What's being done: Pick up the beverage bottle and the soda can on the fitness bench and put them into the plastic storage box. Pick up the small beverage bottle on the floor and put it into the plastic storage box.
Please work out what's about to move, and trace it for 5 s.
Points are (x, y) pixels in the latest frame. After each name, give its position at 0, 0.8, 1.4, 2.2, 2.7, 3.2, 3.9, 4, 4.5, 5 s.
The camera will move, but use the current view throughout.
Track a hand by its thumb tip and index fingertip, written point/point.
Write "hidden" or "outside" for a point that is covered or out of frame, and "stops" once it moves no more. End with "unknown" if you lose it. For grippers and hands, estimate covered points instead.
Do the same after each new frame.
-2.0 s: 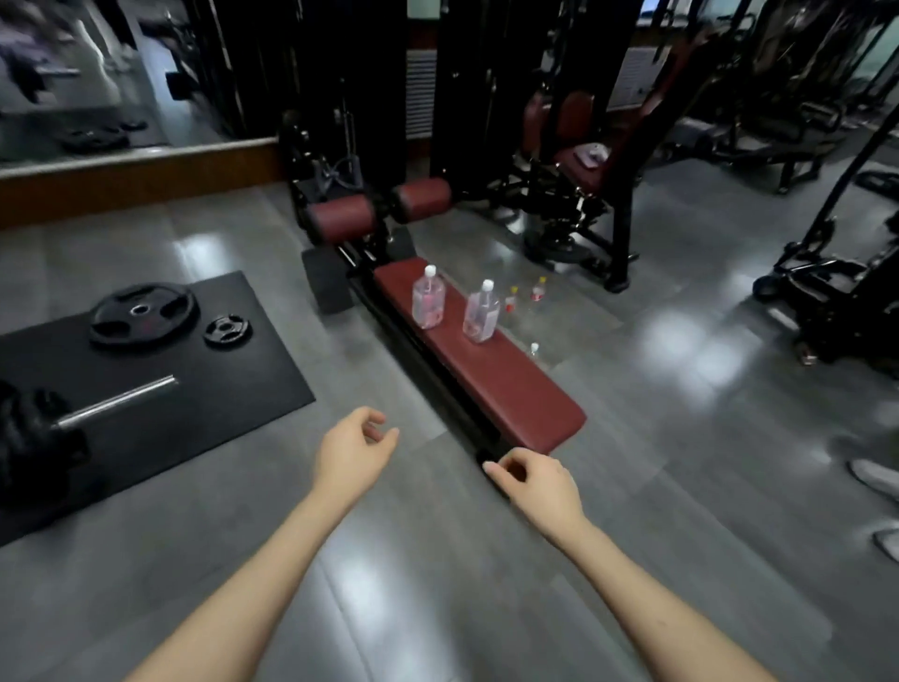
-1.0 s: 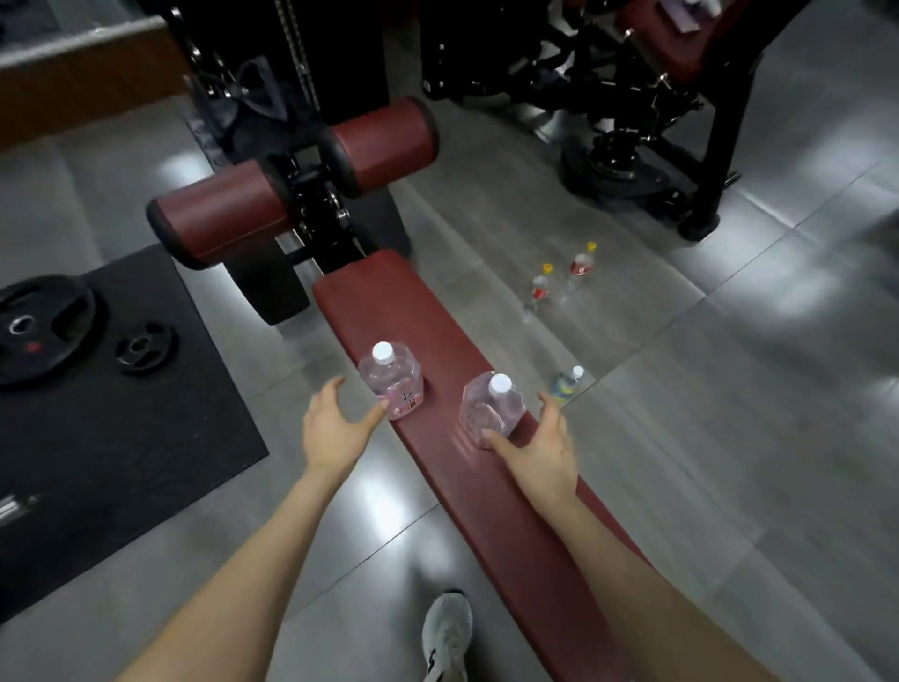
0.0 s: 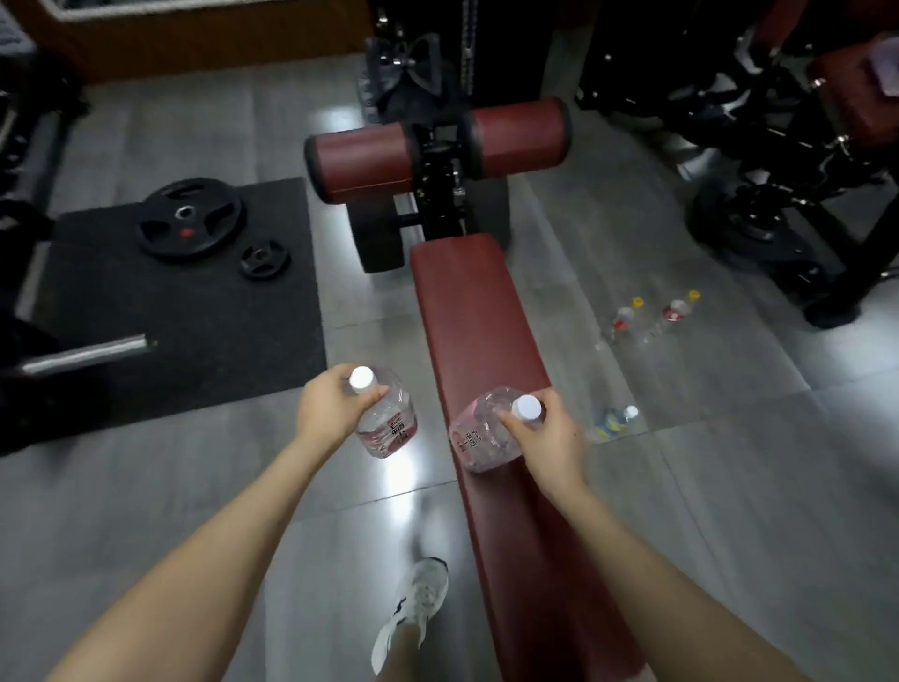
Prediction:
large clear bottle with pink label: (382, 415) outside outside outside outside outside outside stops
large clear bottle with pink label: (490, 430) outside outside outside outside outside outside outside hidden hidden
left hand: (387, 386)/(371, 374) outside outside outside outside outside outside outside unknown
right hand: (496, 410)/(523, 407) outside outside outside outside outside outside outside unknown

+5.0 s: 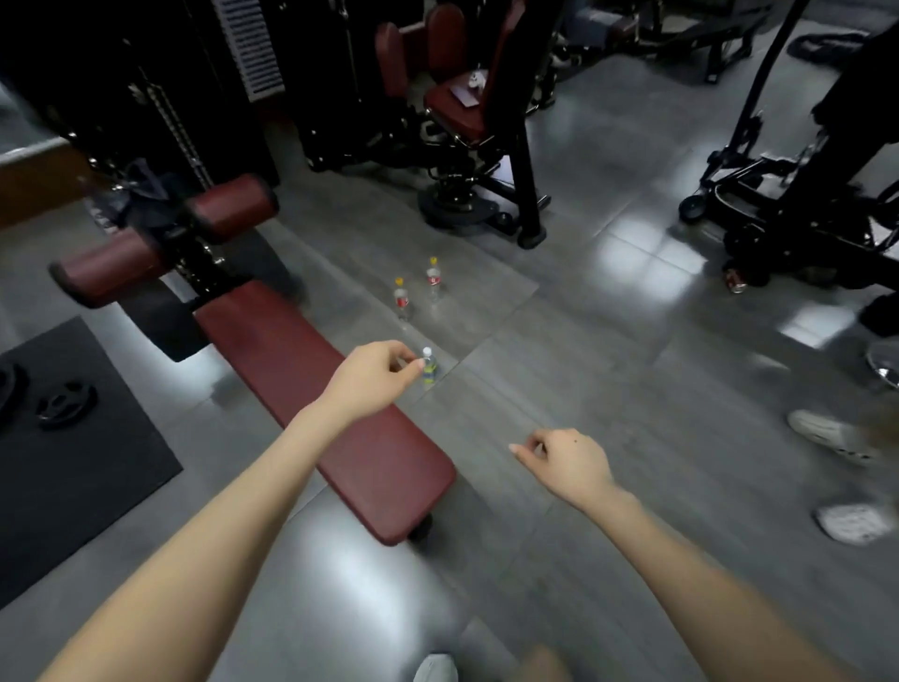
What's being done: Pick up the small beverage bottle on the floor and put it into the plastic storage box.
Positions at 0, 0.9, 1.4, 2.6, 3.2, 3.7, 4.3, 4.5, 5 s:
small bottle with blue and yellow lemon label: (428, 368) (428, 368) (428, 368) (425, 357) (437, 297) (415, 329) (328, 651) outside outside
yellow-capped cola bottle with red label: (402, 298) (402, 298) (402, 298) (404, 296) (422, 248) (429, 285) (372, 523) outside outside
left hand: (423, 361)/(417, 372) (435, 260)/(434, 271) (413, 288)/(414, 300) (421, 345)/(416, 353) (432, 279)/(432, 285) (425, 320)/(424, 318) (362, 649)/(368, 673) outside outside
right hand: (509, 441)/(527, 450) (500, 248)/(508, 254) (440, 245)/(441, 243) (406, 288)/(401, 285) (424, 239)/(417, 236) (424, 277)/(404, 269) (347, 515)/(316, 505) outside outside

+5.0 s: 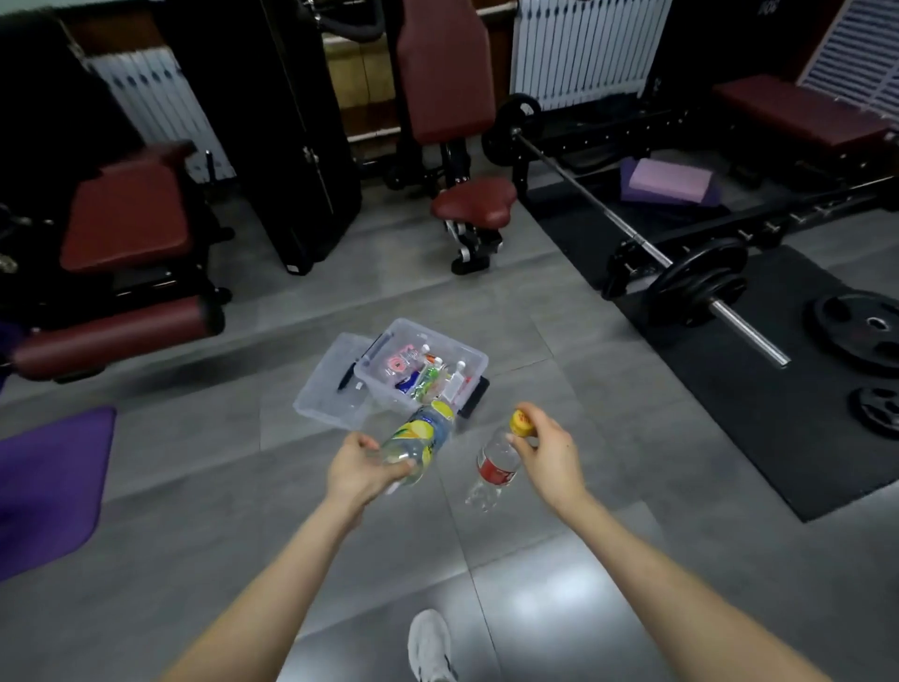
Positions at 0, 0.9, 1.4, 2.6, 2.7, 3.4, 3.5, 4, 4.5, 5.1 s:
small bottle with blue and yellow lemon label: (417, 440) (415, 335) (420, 360) (411, 322) (411, 322) hidden hidden hidden hidden hidden
yellow-capped cola bottle with red label: (497, 463) (438, 324) (428, 350) (428, 329) (428, 329) hidden hidden hidden hidden hidden
left hand: (424, 462)/(385, 450) (405, 351)/(403, 336) (408, 374)/(409, 355) (455, 315)/(456, 320) (475, 314)/(479, 318) outside outside unknown
right hand: (508, 440)/(514, 413) (454, 327)/(458, 320) (443, 347)/(449, 338) (460, 349)/(466, 361) (473, 358)/(480, 371) outside outside unknown

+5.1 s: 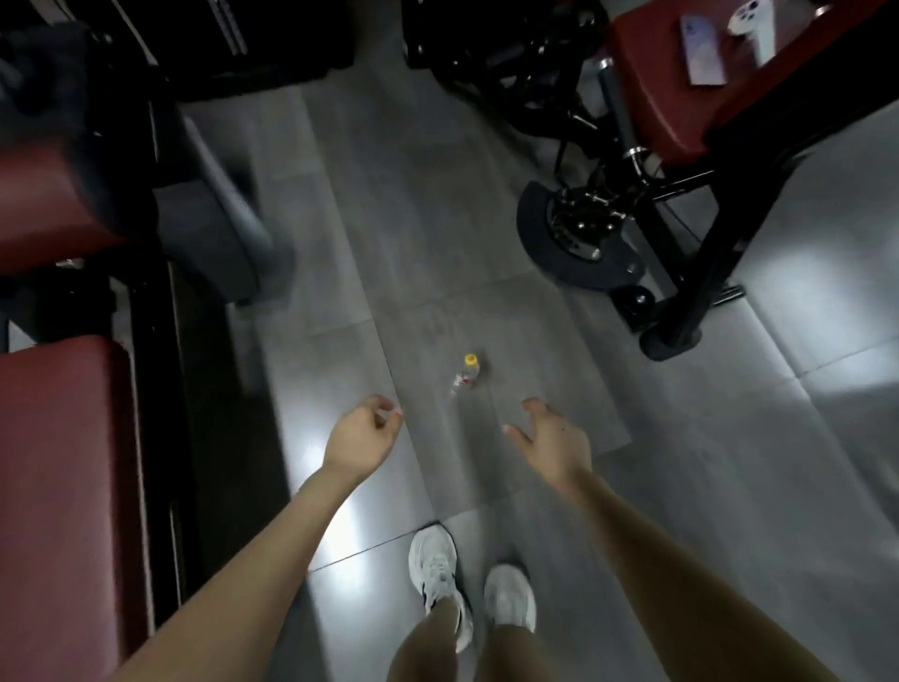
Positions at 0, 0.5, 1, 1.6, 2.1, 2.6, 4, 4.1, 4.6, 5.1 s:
yellow-capped cola bottle with red label: (466, 374) (463, 366) (462, 368) (431, 384) outside hidden hidden hidden hidden outside
left hand: (399, 408)/(394, 408) (435, 367)/(434, 369) (463, 377)/(452, 358) (428, 410)/(408, 362) outside unknown
right hand: (507, 423)/(524, 405) (460, 355)/(466, 340) (461, 348)/(464, 339) (438, 352)/(440, 345) outside unknown

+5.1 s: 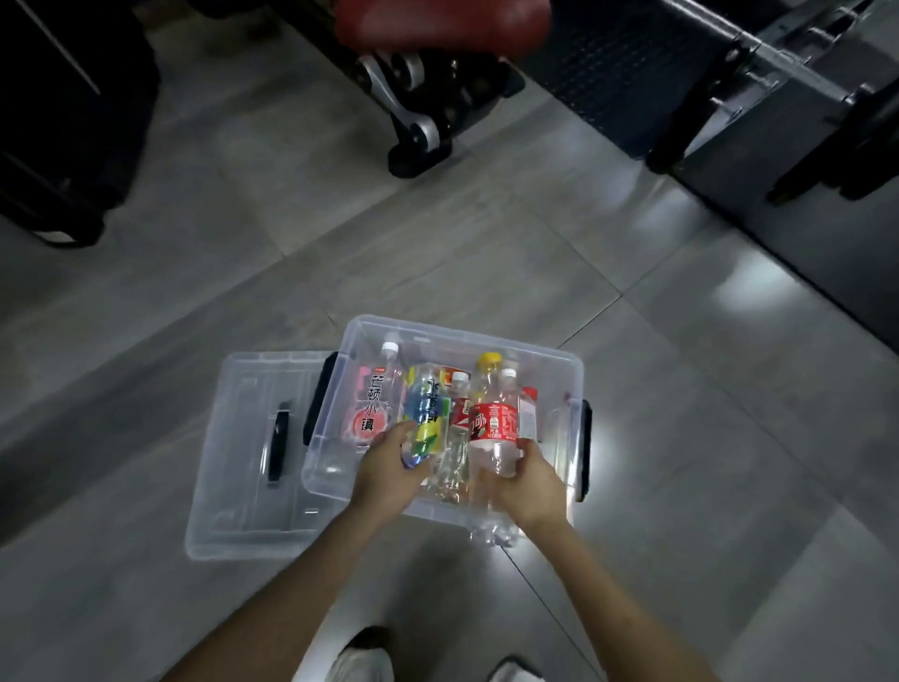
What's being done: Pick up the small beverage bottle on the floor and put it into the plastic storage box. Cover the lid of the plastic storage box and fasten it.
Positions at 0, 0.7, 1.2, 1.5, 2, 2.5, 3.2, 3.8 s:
yellow-capped cola bottle with red label: (493, 440) (437, 416) (433, 439) stops
clear plastic lid with black handle: (270, 451) (270, 451) (270, 451) (286, 448) (278, 465) (202, 450) (396, 315) (448, 393)
left hand: (435, 461)/(417, 421) (431, 413)/(433, 381) (251, 467)/(246, 454) (220, 510)/(202, 507) (212, 526)/(197, 533) (76, 542)/(73, 539) (210, 322)/(201, 295) (356, 326)/(354, 305)
right hand: (475, 462)/(504, 441) (410, 437)/(460, 412) (319, 494)/(334, 483) (315, 530)/(297, 534) (331, 573)/(309, 562) (282, 545)/(247, 522) (485, 314)/(531, 264) (566, 421)/(581, 434)

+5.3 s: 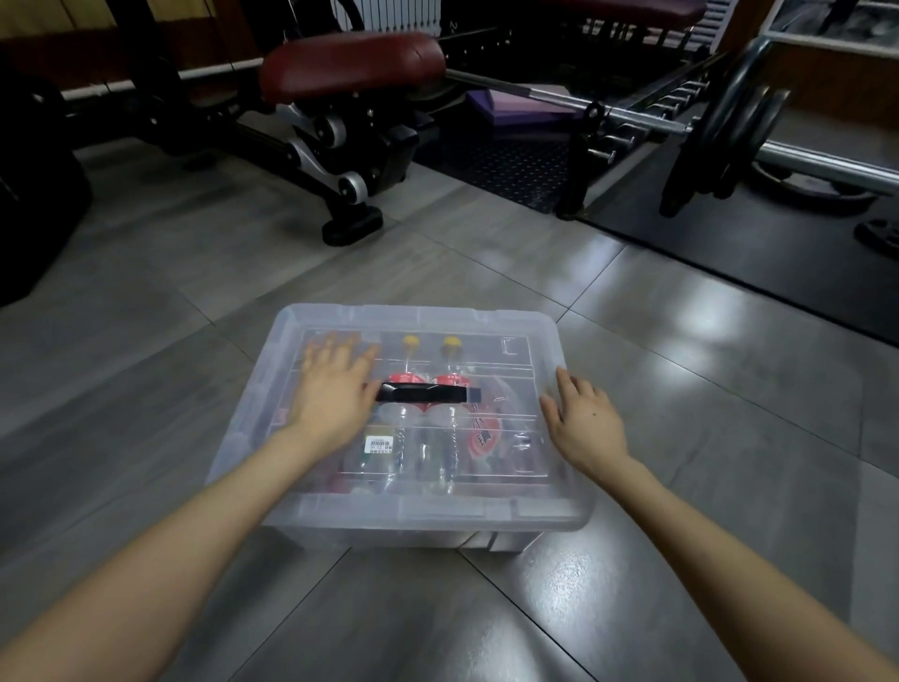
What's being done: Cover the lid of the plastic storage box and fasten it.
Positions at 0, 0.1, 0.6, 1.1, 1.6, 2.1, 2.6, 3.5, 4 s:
left hand: (378, 378)/(369, 348) (444, 383)/(440, 350) (487, 367)/(476, 332) (489, 358)/(475, 329) (485, 368)/(472, 337) (484, 362)/(471, 332) (255, 388)/(255, 423) (255, 405)/(235, 422) (391, 426)/(390, 394)
right hand: (546, 395)/(560, 370) (546, 396)/(561, 368) (558, 387)/(563, 392) (556, 377)/(556, 403) (551, 395)/(571, 399) (564, 395)/(569, 397) (562, 400)/(567, 400) (565, 400)/(575, 393) (474, 426)/(483, 396)

